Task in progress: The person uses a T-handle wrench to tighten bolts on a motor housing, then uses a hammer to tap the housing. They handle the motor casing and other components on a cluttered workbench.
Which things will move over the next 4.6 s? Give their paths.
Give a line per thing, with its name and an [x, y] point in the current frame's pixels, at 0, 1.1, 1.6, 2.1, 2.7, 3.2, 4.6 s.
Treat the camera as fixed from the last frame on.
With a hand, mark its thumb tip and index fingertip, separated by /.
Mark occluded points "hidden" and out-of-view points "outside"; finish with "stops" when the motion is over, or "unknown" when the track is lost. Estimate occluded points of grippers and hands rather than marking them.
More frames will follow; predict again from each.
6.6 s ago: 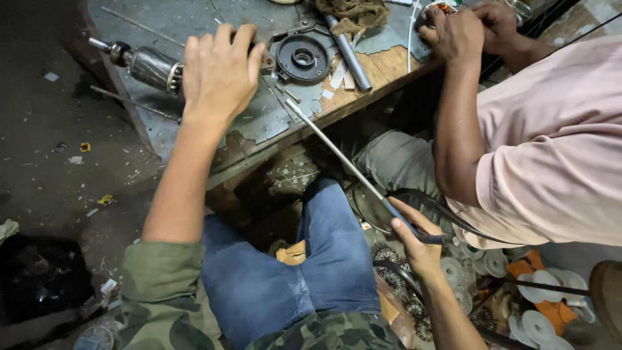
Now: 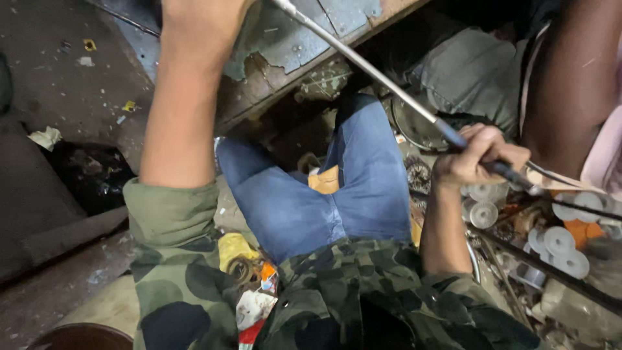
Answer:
T-handle socket wrench: [408, 101] [400, 81] [408, 78] [458, 82] outside outside [406, 58]
right hand: [491, 130]/[490, 149] [472, 98]/[482, 125] [484, 108]/[492, 134] [526, 124]/[521, 147] outside outside [473, 105]/[455, 95]

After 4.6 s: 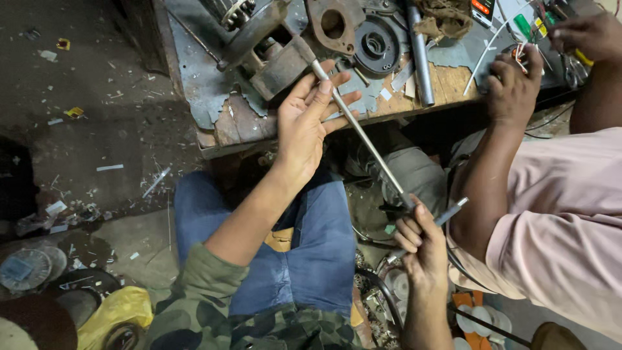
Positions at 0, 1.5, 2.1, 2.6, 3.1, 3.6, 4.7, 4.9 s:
T-handle socket wrench: [377, 157] [383, 155] [386, 156] [388, 160] [390, 160] [391, 159] [391, 164] [412, 170]
left hand: [324, 83]/[332, 65] [326, 77]/[335, 56] [326, 75]/[333, 56] [328, 77]/[335, 58] [326, 73]/[334, 55] [327, 75]/[336, 57] [324, 73]/[332, 56] [322, 70]/[331, 55]
right hand: [422, 209]/[408, 198] [425, 214]/[427, 200] [433, 210]/[418, 196] [424, 219]/[429, 206] [437, 212]/[422, 198] [423, 217]/[429, 205] [424, 224]/[428, 208] [436, 235]/[442, 219]

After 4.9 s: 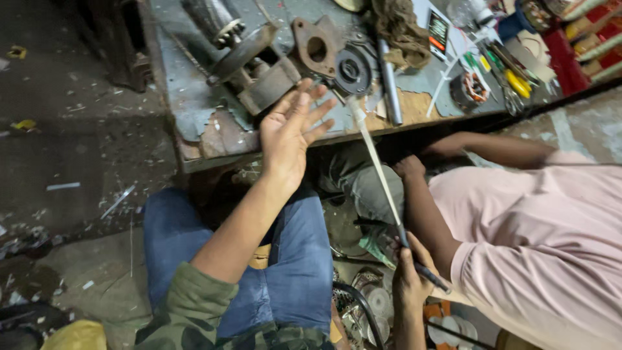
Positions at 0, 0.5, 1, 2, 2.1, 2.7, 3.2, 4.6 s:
T-handle socket wrench: [384, 187] [404, 114] [377, 39] [363, 50] stops
left hand: [302, 96]/[311, 83] [292, 101]/[299, 95] [283, 102]/[300, 99] [266, 208]/[267, 204] [263, 203]/[261, 198] [266, 200]/[261, 201] [265, 204]/[256, 211] [269, 210]/[258, 221]
right hand: [407, 247]/[411, 232] [419, 164]/[428, 152] [395, 77]/[403, 69] [314, 116]/[315, 111] [305, 95]/[304, 92] [295, 89]/[301, 84] [288, 97]/[298, 87] [296, 97]/[304, 89]

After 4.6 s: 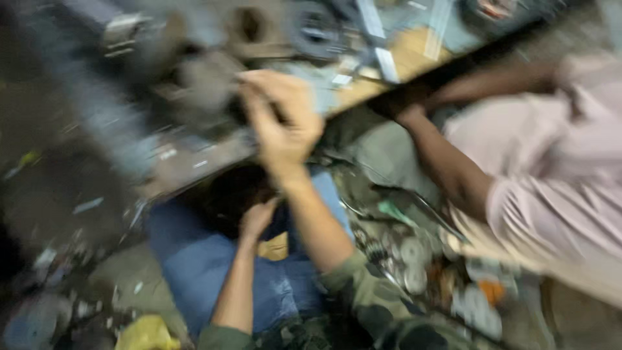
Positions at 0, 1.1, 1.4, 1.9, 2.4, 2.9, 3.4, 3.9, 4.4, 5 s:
small metal bolt: hidden [247, 66] [248, 63] [245, 65] [280, 85] [302, 69] hidden hidden hidden hidden
left hand: [276, 196]/[269, 207] [280, 188]/[274, 194] [280, 188]/[273, 194] [278, 189]/[272, 191] [278, 189]/[270, 196] [275, 191]/[269, 188] [272, 192]/[264, 201] [275, 195]/[272, 187] [198, 237]/[210, 242] [80, 20]/outside
right hand: [246, 92]/[251, 80] [247, 73]/[254, 61] [251, 72]/[258, 60] [248, 76]/[256, 64] [289, 96]/[298, 87] [310, 87]/[322, 70] [244, 30]/outside [260, 36]/[287, 4] [267, 30]/[288, 3] [270, 23]/outside

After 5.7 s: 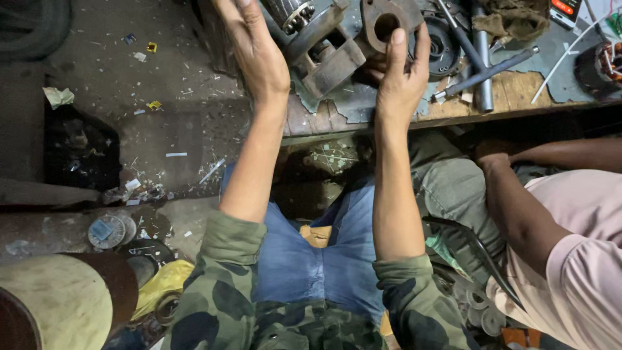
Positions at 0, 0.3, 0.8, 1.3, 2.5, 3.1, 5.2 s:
motor rotor with cast housing: [311, 31] [311, 33] [310, 33] [312, 31] [328, 52] [323, 39] hidden
rusty flanged pump casing: [391, 23] [390, 24] [389, 27] [389, 28] [378, 41] [377, 53] [433, 56]
left hand: [243, 8]/outside [251, 6]/outside [240, 6]/outside [269, 10]/outside [318, 19]/[314, 6] [315, 22]/[320, 17] unknown
right hand: [401, 36]/[419, 17] [400, 39]/[418, 16] [396, 43]/[421, 22] [392, 43]/[421, 21] [416, 50]/[418, 22] [380, 78]/[415, 37] [357, 72]/[422, 58]

